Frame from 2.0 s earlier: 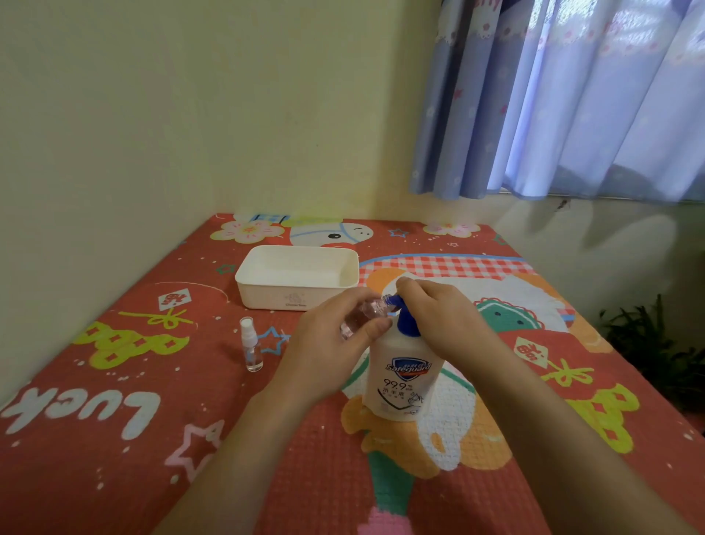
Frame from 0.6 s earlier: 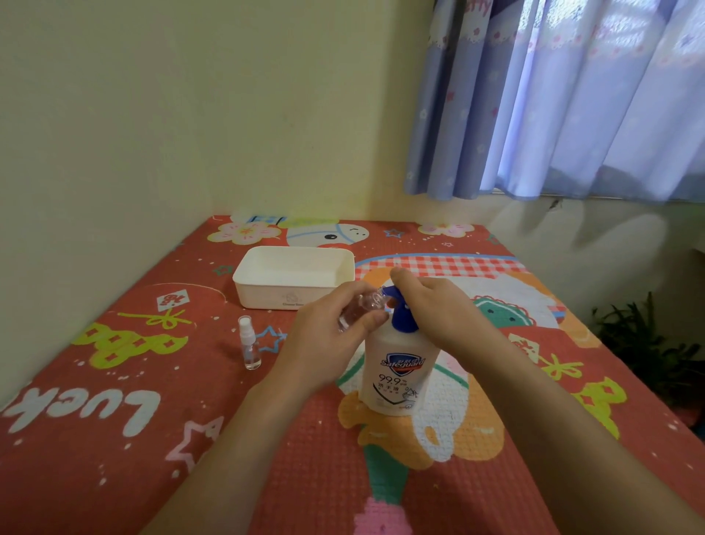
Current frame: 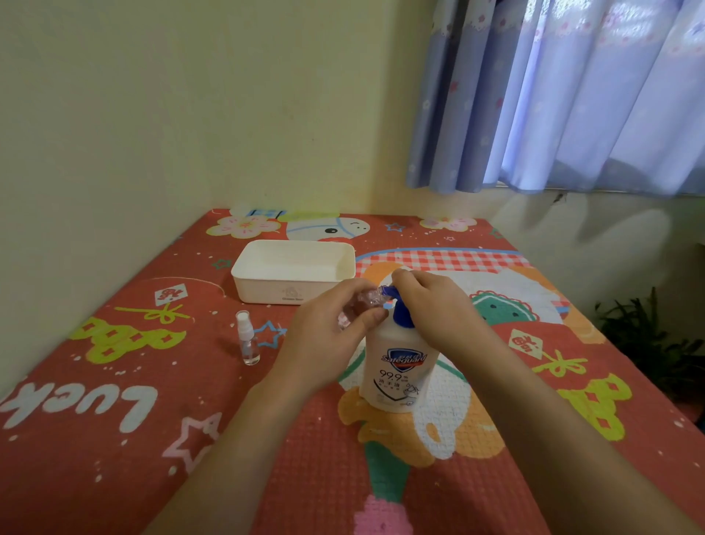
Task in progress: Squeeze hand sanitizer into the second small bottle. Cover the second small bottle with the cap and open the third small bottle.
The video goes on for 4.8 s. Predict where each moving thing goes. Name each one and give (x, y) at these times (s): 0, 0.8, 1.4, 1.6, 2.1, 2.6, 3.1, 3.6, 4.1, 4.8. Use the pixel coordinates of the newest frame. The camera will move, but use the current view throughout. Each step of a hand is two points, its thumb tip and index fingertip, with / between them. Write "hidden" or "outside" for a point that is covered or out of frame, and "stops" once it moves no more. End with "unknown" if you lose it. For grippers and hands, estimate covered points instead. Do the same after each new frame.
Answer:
small clear bottle: (361, 306) (363, 302) (361, 308) (362, 303) (360, 303) (321, 308) (261, 325) (236, 336) (241, 342) (241, 343)
white spray cap: hidden hidden hidden hidden hidden hidden (292, 356) (292, 356) (291, 351) (290, 280)
left hand: (382, 308)/(383, 289) (388, 303)/(387, 284) (382, 310)/(383, 291) (386, 305)/(386, 287) (378, 305)/(377, 287) (339, 306)/(334, 293) (277, 322)/(271, 306) (257, 336)/(245, 313) (262, 347)/(241, 325) (261, 343)/(244, 322)
right hand: (399, 272)/(397, 302) (401, 265)/(396, 298) (400, 273)/(395, 302) (399, 266)/(397, 301) (405, 250)/(399, 285) (386, 242)/(376, 260) (302, 285)/(299, 282) (297, 334)/(305, 347) (288, 345)/(307, 323) (277, 282)/(277, 282)

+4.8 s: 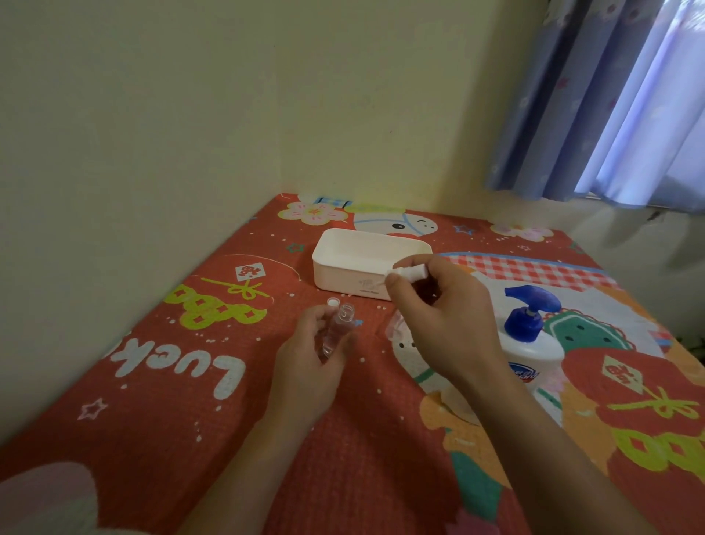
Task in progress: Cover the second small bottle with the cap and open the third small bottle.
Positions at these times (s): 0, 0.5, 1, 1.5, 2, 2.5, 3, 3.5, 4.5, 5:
small clear bottle: (337, 330) (345, 335) (347, 340) (347, 340) (346, 342) (351, 342) (354, 342) (352, 344) (362, 337) (351, 338)
white spray cap: (410, 274) (377, 297) (375, 305) (368, 310) (374, 303) (380, 305) (382, 304) (379, 307) (373, 304) (359, 311)
left hand: (357, 333)/(341, 309) (362, 337)/(355, 309) (370, 339)/(360, 313) (369, 337)/(357, 311) (370, 339)/(358, 313) (372, 341)/(361, 310) (374, 340)/(364, 313) (374, 341)/(363, 315) (323, 328)/(328, 327) (320, 321)/(330, 330)
right hand: (394, 273)/(392, 274) (369, 295)/(367, 299) (353, 309)/(377, 317) (368, 307)/(350, 296) (350, 301)/(356, 284) (348, 298)/(371, 310) (348, 298)/(385, 317) (357, 309)/(372, 315) (365, 299)/(375, 321) (348, 317)/(359, 328)

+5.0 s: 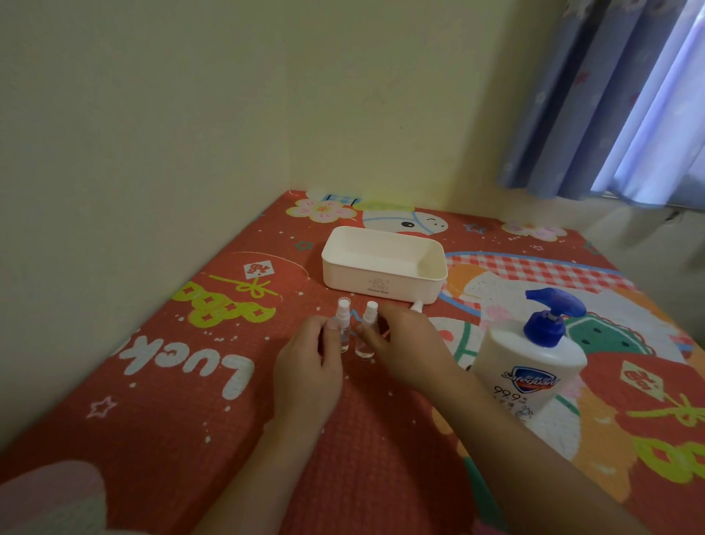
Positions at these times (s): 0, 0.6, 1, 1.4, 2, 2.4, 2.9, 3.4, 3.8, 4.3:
small clear pinkish bottle: hidden hidden (412, 319) (404, 334) (388, 351) (378, 353) (381, 348) (376, 347) (377, 346) (363, 337)
white spray cap: (416, 307) (416, 309) (416, 301) (423, 303) (430, 327) (424, 336) (425, 338) (423, 336) (418, 336) (444, 327)
left hand: (331, 322)/(341, 331) (347, 321)/(334, 359) (352, 325)/(344, 360) (363, 330)/(371, 323) (393, 356)/(394, 325) (394, 357)/(396, 327) (380, 357)/(389, 327) (376, 355)/(383, 325) (379, 356)/(383, 324) (370, 346)/(365, 314)
right hand: (360, 318)/(370, 329) (407, 307)/(421, 312) (404, 313)/(421, 317) (397, 329)/(412, 317) (410, 320)/(415, 344) (407, 338)/(407, 337) (405, 328)/(406, 336) (402, 321)/(404, 340) (395, 337)/(398, 297) (426, 328)/(424, 312)

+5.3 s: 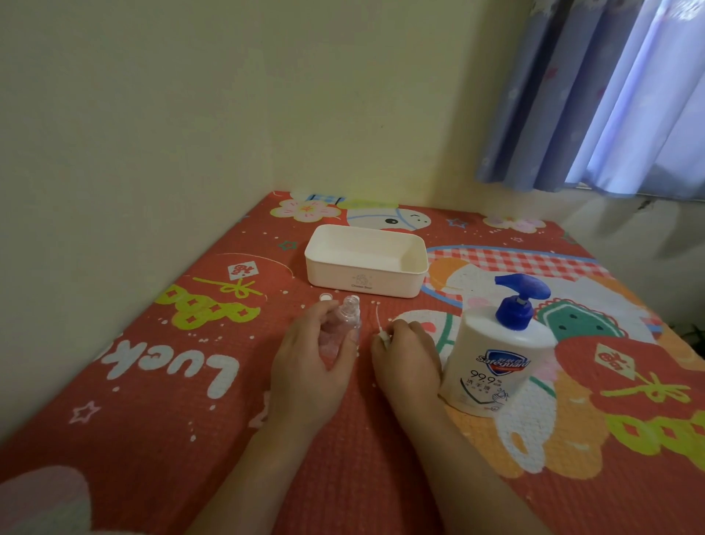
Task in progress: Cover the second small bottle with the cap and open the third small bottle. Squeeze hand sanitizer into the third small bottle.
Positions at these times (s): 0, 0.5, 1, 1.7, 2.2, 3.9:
small clear pinkish bottle: (338, 328) (372, 318) (450, 314) (465, 299) (467, 299) (454, 296)
left hand: (352, 330)/(338, 301) (387, 320)/(384, 294) (459, 320)/(459, 285) (474, 301)/(481, 268) (474, 307)/(475, 272) (466, 292)/(479, 267)
right hand: (381, 332)/(387, 330) (398, 334)/(389, 333) (583, 297)/(562, 326) (514, 266)/(491, 278) (503, 273)/(505, 292) (500, 273)/(503, 297)

